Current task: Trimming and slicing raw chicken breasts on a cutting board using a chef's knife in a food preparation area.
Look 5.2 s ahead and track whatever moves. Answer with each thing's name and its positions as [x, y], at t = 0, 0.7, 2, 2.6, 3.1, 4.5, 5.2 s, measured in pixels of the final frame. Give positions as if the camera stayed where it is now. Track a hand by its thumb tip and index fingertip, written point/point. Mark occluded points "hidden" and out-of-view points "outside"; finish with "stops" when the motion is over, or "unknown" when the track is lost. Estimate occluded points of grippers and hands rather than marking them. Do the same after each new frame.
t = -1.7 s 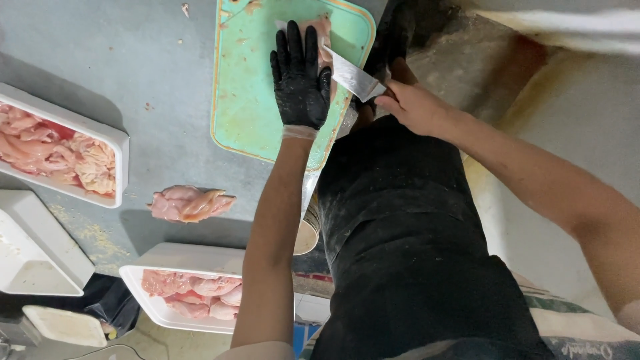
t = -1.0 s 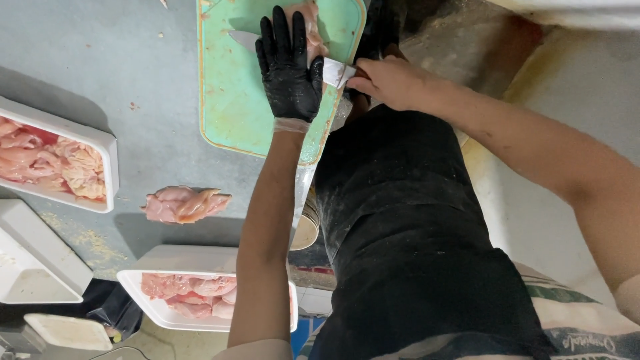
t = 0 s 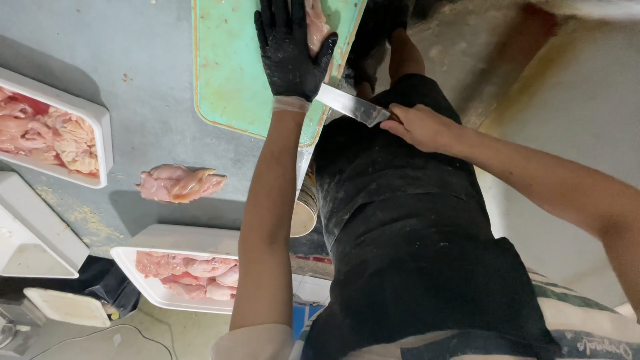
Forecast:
chef's knife: [350, 105] [378, 111] [346, 94] [371, 32] [340, 7] [350, 58] [330, 60]
raw chicken breast: [308, 28] [298, 50] [298, 50] [304, 21] [309, 3] [309, 13] [307, 19]
thin chicken slice: hidden [243, 57] [172, 177] [180, 182] stops
left hand: [335, 34]/outside [240, 59]/[240, 59] [187, 183]/[162, 185] [324, 31]/outside [329, 30]/outside [331, 35]/outside [339, 40]/outside
right hand: [382, 127]/[394, 129] [418, 116]/[425, 109] [380, 111]/[400, 114] [403, 69]/[406, 84] [371, 40]/[380, 54] [376, 79]/[386, 84] [354, 79]/[368, 86]

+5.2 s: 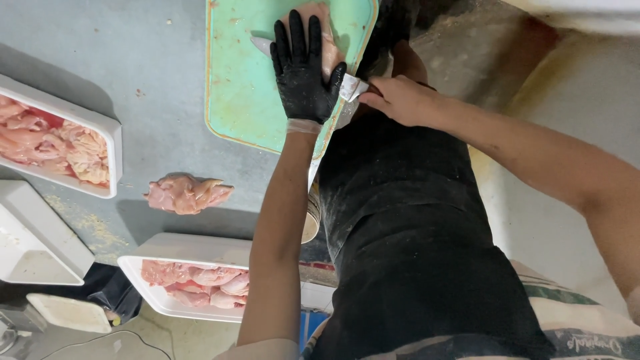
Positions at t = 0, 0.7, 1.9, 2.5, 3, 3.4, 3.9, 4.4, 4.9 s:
chef's knife: [338, 81] [334, 98] [357, 99] [304, 82] [371, 64] [371, 61] [353, 39] [340, 32] [369, 60]
raw chicken breast: [318, 45] [322, 47] [313, 76] [313, 76] [313, 76] [317, 54] [317, 41] stops
thin chicken slice: hidden hidden [269, 69] [234, 69] [184, 198] [187, 192] stops
left hand: [347, 61]/[314, 18] [350, 61]/[313, 18] [257, 65]/[257, 57] [220, 61]/[222, 64] [215, 177]/[190, 173] [337, 55]/[313, 20] [337, 51]/[312, 12] stops
right hand: [361, 100]/[375, 105] [356, 112]/[373, 117] [390, 121]/[410, 131] [336, 108]/[355, 118] [399, 96]/[410, 117] [397, 98]/[407, 111] [383, 76]/[392, 88] [374, 67]/[386, 80] [400, 83]/[407, 91]

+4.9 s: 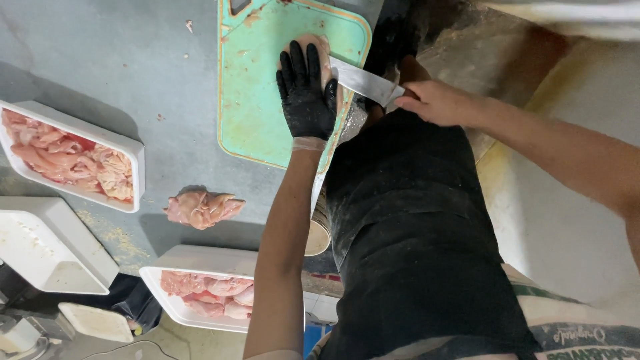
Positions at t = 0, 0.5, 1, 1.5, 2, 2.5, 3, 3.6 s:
chef's knife: [366, 85] [338, 79] [355, 96] [344, 106] [333, 112] [380, 178] [364, 114] [301, 100]
raw chicken breast: [315, 72] [319, 72] [316, 74] [320, 75] [322, 77] [323, 86] [316, 102] [316, 102]
thin chicken slice: hidden hidden hidden hidden hidden hidden [279, 98] [260, 106]
left hand: [335, 77]/[312, 48] [335, 78]/[309, 48] [340, 78]/[313, 48] [346, 81]/[313, 47] [352, 84]/[314, 49] [317, 71]/[305, 45] [271, 80]/[269, 79] [241, 87]/[243, 93]
right hand: [396, 105]/[404, 112] [361, 95]/[378, 100] [380, 109]/[388, 111] [366, 122]/[383, 127] [356, 127]/[373, 128] [411, 181]/[421, 175] [403, 137]/[416, 139] [335, 125]/[353, 129]

